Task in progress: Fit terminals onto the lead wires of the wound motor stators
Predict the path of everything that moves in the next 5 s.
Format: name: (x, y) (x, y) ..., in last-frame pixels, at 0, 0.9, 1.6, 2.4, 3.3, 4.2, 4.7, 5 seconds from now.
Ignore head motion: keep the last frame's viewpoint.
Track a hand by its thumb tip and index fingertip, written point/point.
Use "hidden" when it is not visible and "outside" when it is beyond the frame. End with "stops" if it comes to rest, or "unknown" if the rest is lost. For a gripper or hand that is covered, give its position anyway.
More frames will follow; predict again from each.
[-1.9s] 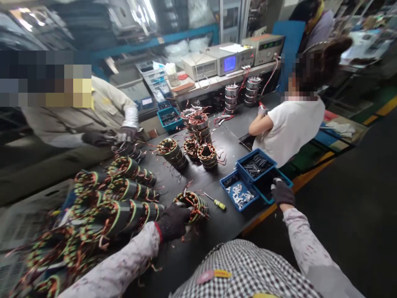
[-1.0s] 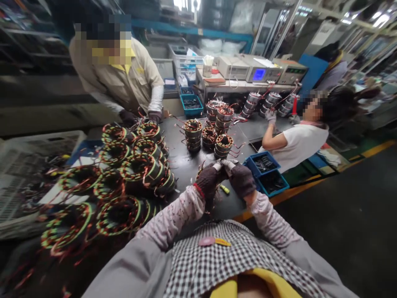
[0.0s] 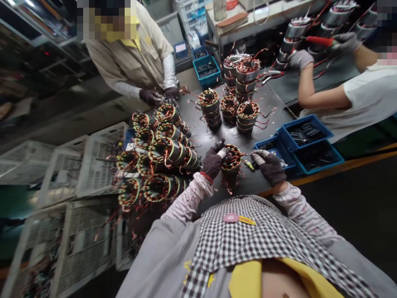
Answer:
bunch of black sleeves: (220, 146) (228, 143) (223, 148) (226, 145) (222, 150) (212, 147) (207, 145) hidden
left hand: (231, 149)/(226, 147) (234, 143)/(230, 143) (230, 148)/(223, 149) (234, 147)/(228, 147) (230, 151)/(224, 150) (242, 148)/(238, 148) (216, 149)/(207, 143) (226, 157)/(221, 152)
right hand: (253, 155)/(251, 156) (248, 147)/(245, 146) (247, 153)/(244, 155) (248, 146)/(241, 142) (247, 163)/(246, 163) (250, 152)/(246, 150) (249, 171)/(248, 171) (240, 167)/(239, 169)

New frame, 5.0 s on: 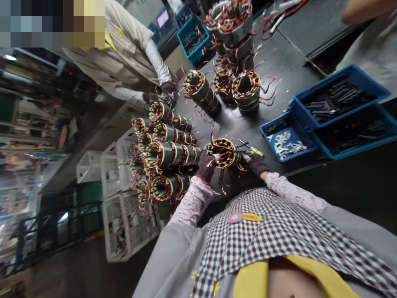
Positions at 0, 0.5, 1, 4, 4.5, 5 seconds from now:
wound motor stator: (223, 152) (218, 166) (211, 169) hidden (197, 172) (197, 172)
left hand: (219, 153)/(212, 148) (224, 161)/(226, 149) (231, 173)/(230, 160) unknown
right hand: (244, 156)/(243, 157) (224, 144)/(231, 142) (219, 136)/(222, 141) (225, 152)/(226, 149) (225, 143)/(227, 146) (233, 147)/(233, 146)

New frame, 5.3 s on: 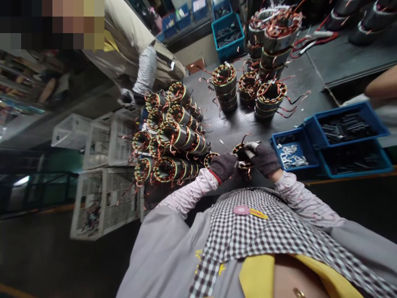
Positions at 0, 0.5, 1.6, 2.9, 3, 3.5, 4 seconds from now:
left hand: (236, 163)/(233, 163) (247, 168)/(246, 171) (257, 173)/(250, 166) (239, 152)/(234, 152) (242, 152)/(238, 153) (248, 169)/(248, 162) (245, 165)/(242, 168)
right hand: (247, 151)/(244, 148) (247, 150)/(244, 146) (251, 136)/(247, 132) (247, 147)/(247, 149) (250, 142)/(250, 146) (248, 153)/(246, 152) (250, 153)/(247, 151)

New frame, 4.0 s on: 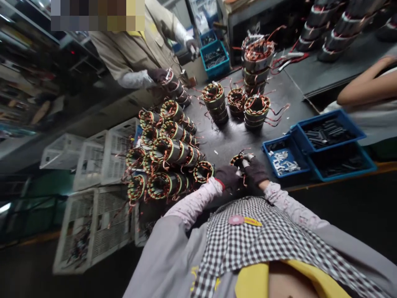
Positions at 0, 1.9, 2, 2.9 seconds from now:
wound motor stator: (240, 165) (208, 164) (198, 170) (198, 173)
wound motor stator: (242, 180) (242, 180) (242, 180) (242, 168)
left hand: (240, 174)/(238, 177) (218, 180)/(211, 177) (212, 182)/(205, 178) (244, 178)/(242, 171)
right hand: (244, 161)/(241, 159) (259, 163)/(257, 161) (255, 164)/(254, 161) (249, 154)/(247, 156)

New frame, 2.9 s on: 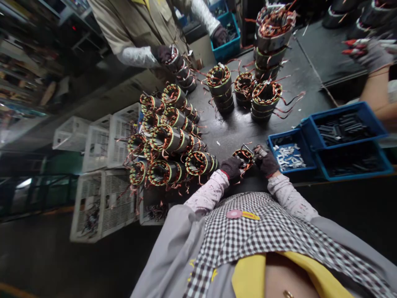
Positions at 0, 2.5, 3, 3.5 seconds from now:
wound motor stator: (243, 161) (239, 160) (217, 162) (188, 164)
left hand: (244, 171)/(242, 163) (250, 171)/(250, 168) unknown
right hand: (251, 147)/(249, 149) (240, 146)/(239, 146) (262, 159)/(259, 158) (229, 167)/(227, 163)

